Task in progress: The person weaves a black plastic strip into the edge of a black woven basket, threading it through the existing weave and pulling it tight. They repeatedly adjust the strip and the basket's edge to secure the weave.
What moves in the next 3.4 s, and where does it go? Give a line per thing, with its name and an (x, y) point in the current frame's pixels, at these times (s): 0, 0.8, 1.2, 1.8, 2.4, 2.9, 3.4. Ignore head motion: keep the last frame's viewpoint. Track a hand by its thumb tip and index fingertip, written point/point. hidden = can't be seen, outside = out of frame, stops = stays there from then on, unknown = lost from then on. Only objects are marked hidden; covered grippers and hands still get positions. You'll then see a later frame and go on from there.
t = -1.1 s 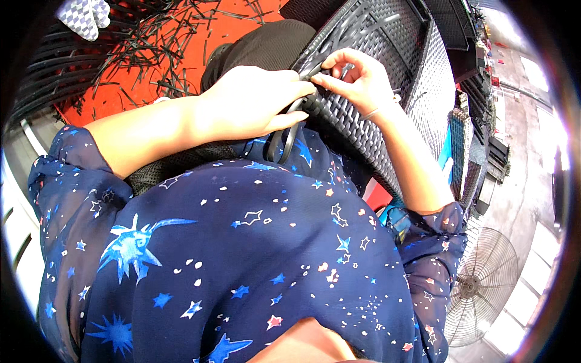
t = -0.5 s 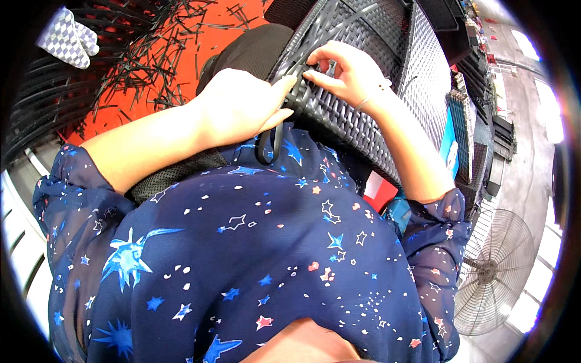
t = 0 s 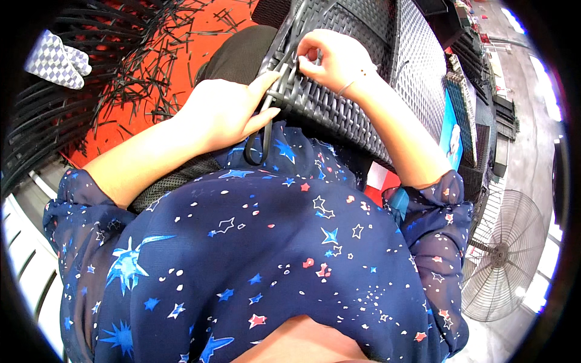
black woven basket: (363, 73) (351, 91) (350, 88) (360, 74) stops
black plastic strip: (271, 123) (284, 58) (292, 46) (296, 42) (287, 48) stops
left hand: (270, 112)/(270, 71) (262, 99)/(268, 62) (261, 105)/(270, 64) (283, 56)/(281, 45) (281, 44)/(279, 44) (286, 39)/(284, 38) (287, 36)/(285, 37)
right hand: (300, 61)/(303, 55) (325, 26)/(326, 25) (344, 8)/(342, 4) (304, 54)/(302, 46) (292, 59)/(295, 50) (295, 63)/(299, 47) (295, 64)/(296, 51)

